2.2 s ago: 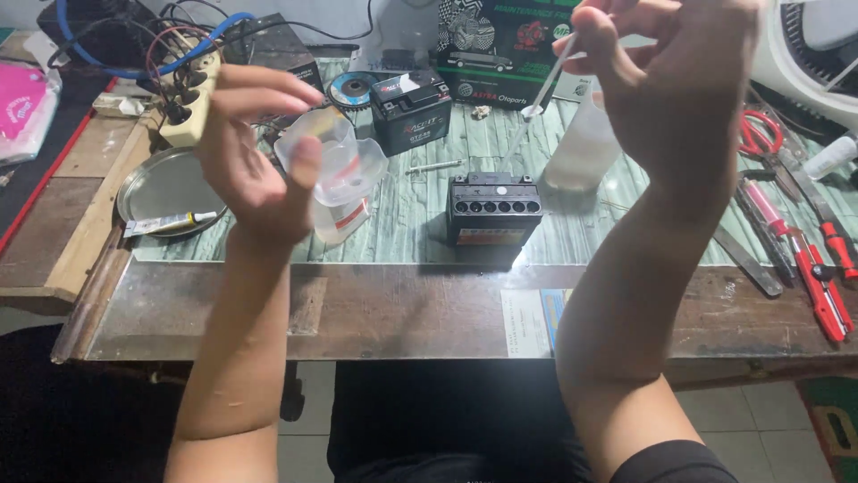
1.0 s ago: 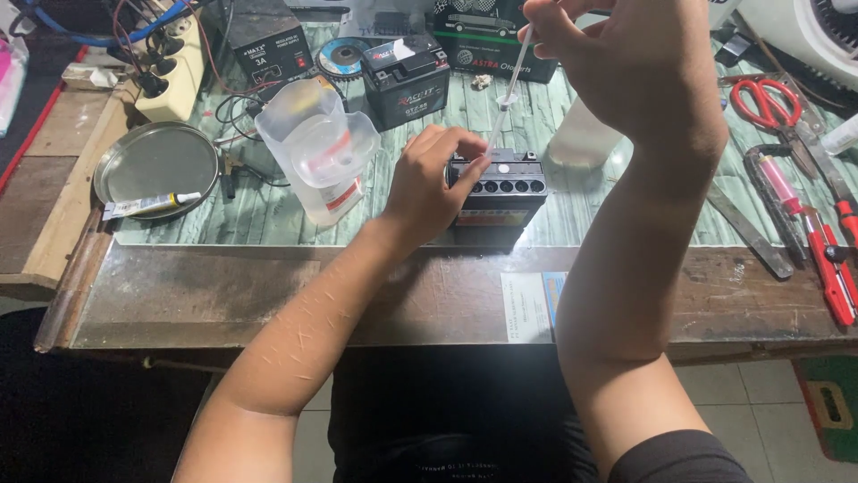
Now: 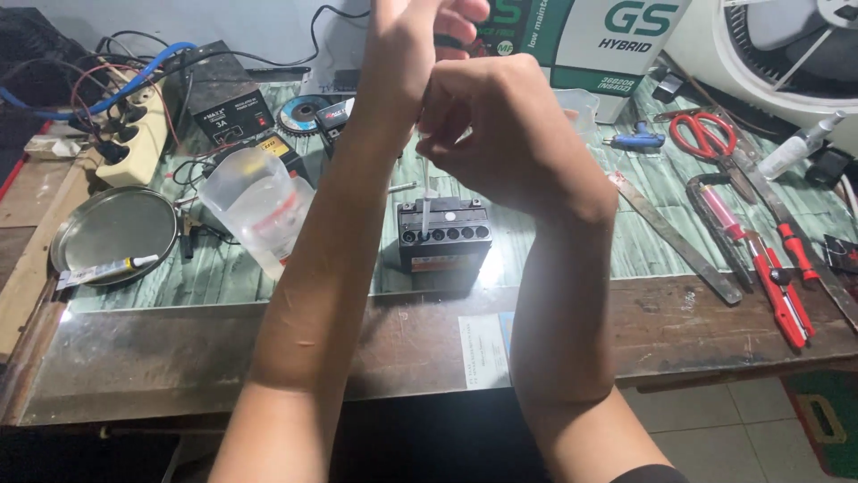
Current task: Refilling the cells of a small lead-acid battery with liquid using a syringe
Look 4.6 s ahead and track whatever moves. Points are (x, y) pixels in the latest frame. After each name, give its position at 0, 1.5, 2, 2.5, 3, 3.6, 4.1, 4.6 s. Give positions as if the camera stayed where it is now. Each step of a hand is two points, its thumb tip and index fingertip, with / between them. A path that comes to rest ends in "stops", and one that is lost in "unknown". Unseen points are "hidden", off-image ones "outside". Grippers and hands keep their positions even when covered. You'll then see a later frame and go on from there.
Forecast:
left hand: outside/(468, 2) (451, 127)/(449, 176) (448, 123)/(447, 172) (448, 121)/(437, 177) (420, 109)/(431, 115) (495, 166)/(468, 165) (478, 164)/(475, 172) (486, 175)/(481, 170)

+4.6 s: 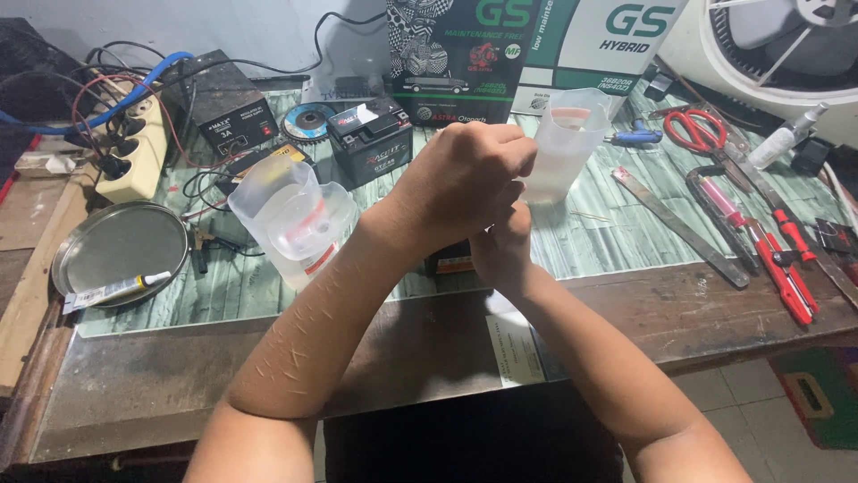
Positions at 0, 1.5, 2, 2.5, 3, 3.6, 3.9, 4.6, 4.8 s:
left hand: (518, 173)/(515, 168) (537, 190)/(504, 177) (532, 197)/(500, 179) (532, 204)/(495, 184) (554, 221)/(502, 176) (534, 174)/(518, 110) (285, 59)/(295, 30) (293, 104)/(254, 91) (251, 133)/(259, 125)
right hand: (484, 196)/(479, 199) (473, 202)/(477, 211) (477, 206)/(480, 207) (480, 204)/(481, 204) (485, 205)/(484, 202) (484, 202)/(476, 186) (504, 78)/(513, 106) (286, 146)/(264, 138) (279, 153)/(281, 157)

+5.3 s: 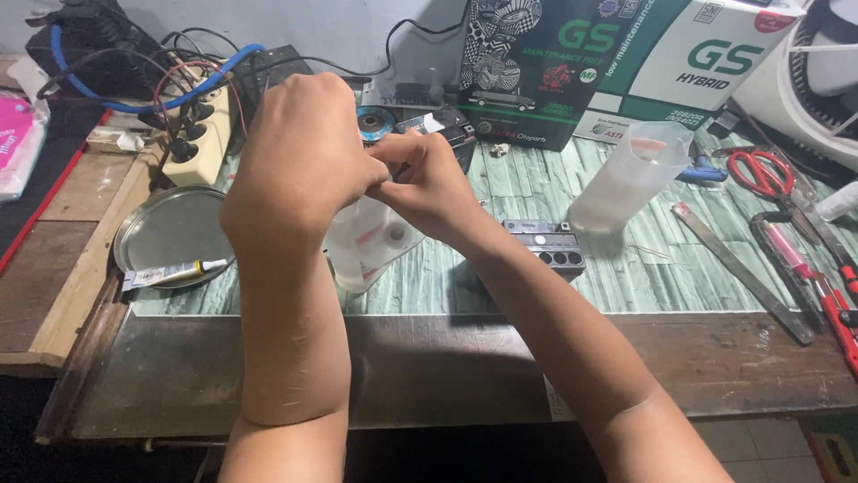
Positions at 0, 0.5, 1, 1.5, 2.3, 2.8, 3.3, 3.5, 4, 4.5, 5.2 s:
thin clear syringe with white plunger: hidden hidden hidden hidden hidden hidden (379, 148) (386, 156) (460, 100) (644, 94) (654, 180)
left hand: (344, 172)/(333, 166) (359, 175)/(334, 159) (356, 166)/(352, 162) (351, 152)/(355, 147) (354, 122)/(354, 119) (361, 106)/(362, 112) (409, 60)/(396, 61) (407, 37)/(390, 51) (436, 37)/(424, 31) (471, 58)/(444, 90) (519, 114)/(488, 118)
right hand: (358, 183)/(356, 188) (356, 184)/(350, 177) (354, 183)/(365, 189) (348, 181)/(354, 185) (346, 180)/(350, 187) (346, 181)/(351, 188) (374, 147)/(372, 137) (381, 150)/(390, 151) (440, 103)/(463, 100) (664, 55)/(680, 76) (672, 175)/(644, 166)

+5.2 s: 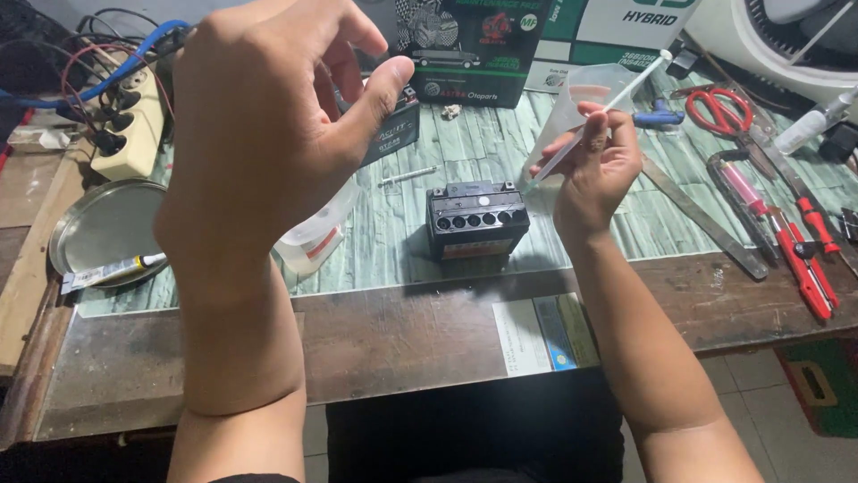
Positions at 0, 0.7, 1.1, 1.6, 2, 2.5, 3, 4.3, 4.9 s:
thin clear syringe with white plunger: (587, 126) (567, 141) (540, 160) (516, 164) (515, 163) (519, 162) stops
left hand: (405, 65)/(371, 72) (407, 90)/(377, 84) (469, 135)/(445, 18) (513, 181)/(542, 95) (504, 174)/(540, 89) (506, 181)/(544, 86) (509, 190)/(559, 97) (537, 162)/(565, 92) (510, 166)/(558, 102)
right hand: (601, 119)/(580, 113) (578, 134)/(560, 130) (547, 165)/(539, 146) (513, 181)/(507, 172) (512, 175)/(503, 166) (519, 168)/(507, 170) (513, 170)/(513, 173) (516, 172)/(516, 178) (514, 169)/(508, 183)

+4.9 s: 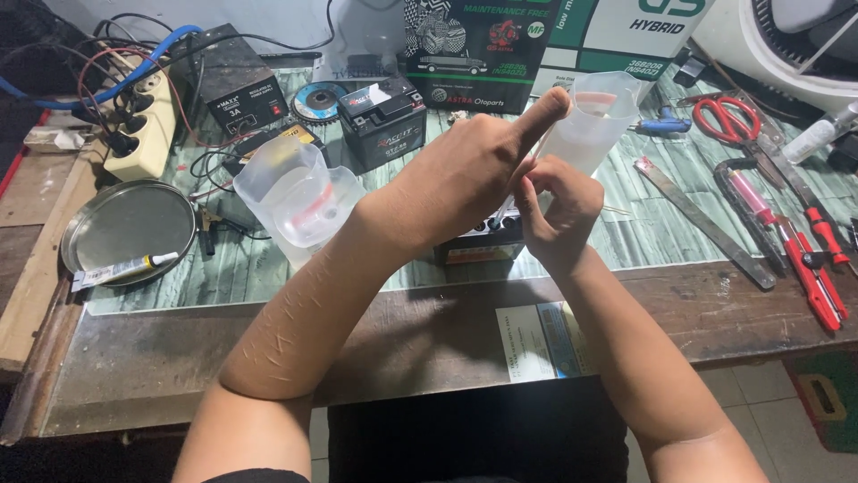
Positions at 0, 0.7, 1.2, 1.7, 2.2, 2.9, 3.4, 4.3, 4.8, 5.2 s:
thin clear syringe with white plunger: (528, 169) (524, 164) (521, 168) (517, 176) (514, 181) (510, 189) (522, 190) (300, 85) (319, 64) (301, 98)
left hand: (515, 170)/(565, 107) (523, 171)/(566, 107) (516, 173)/(551, 122) (498, 179)/(536, 139) (486, 185)/(518, 162) (485, 183)/(507, 169) (493, 186)/(515, 115) (298, 130)/(300, 81) (325, 105)/(281, 67) (316, 124)/(289, 34)
right hand: (519, 173)/(513, 187) (518, 175)/(513, 183) (523, 173)/(516, 176) (520, 171)/(512, 172) (522, 172)/(518, 177) (521, 170)/(517, 176) (537, 165)/(534, 168) (282, 91)/(302, 96) (299, 62)/(302, 55) (280, 96)/(295, 94)

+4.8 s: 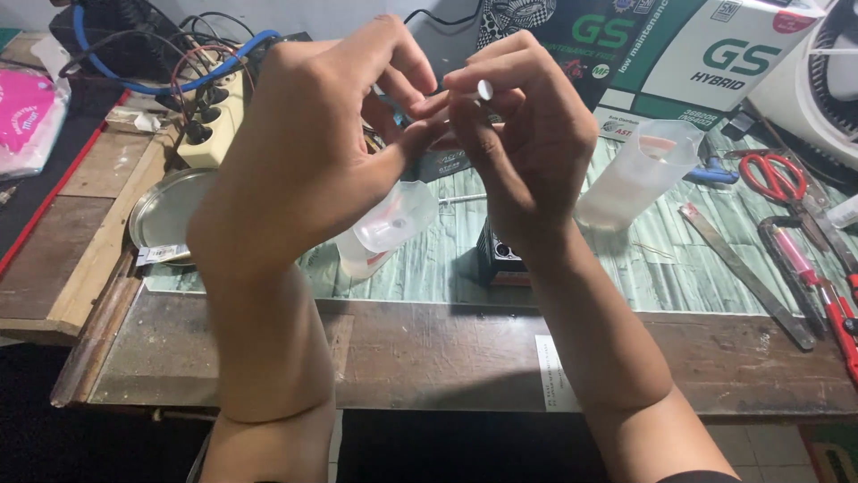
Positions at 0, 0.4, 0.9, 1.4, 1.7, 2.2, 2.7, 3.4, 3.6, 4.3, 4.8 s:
thin clear syringe with white plunger: (466, 98) (427, 122) (375, 144) (375, 163) (373, 178) hidden hidden hidden hidden hidden hidden
left hand: (451, 131)/(430, 97) (426, 144)/(423, 65) (383, 153)/(361, 135) (387, 178)/(378, 171) (369, 173)/(381, 187) (384, 181)/(389, 176) (363, 204)/(392, 189) (377, 197)/(375, 193) (374, 196)/(375, 192) stops
right hand: (462, 98)/(457, 90) (418, 120)/(428, 120) (392, 144)/(395, 150) (376, 162)/(401, 161) (381, 166)/(399, 164) (378, 161)/(398, 162) (375, 181)/(392, 177) (369, 170)/(394, 177) (372, 171)/(394, 178) (362, 175)/(387, 174) (369, 169)/(388, 166)

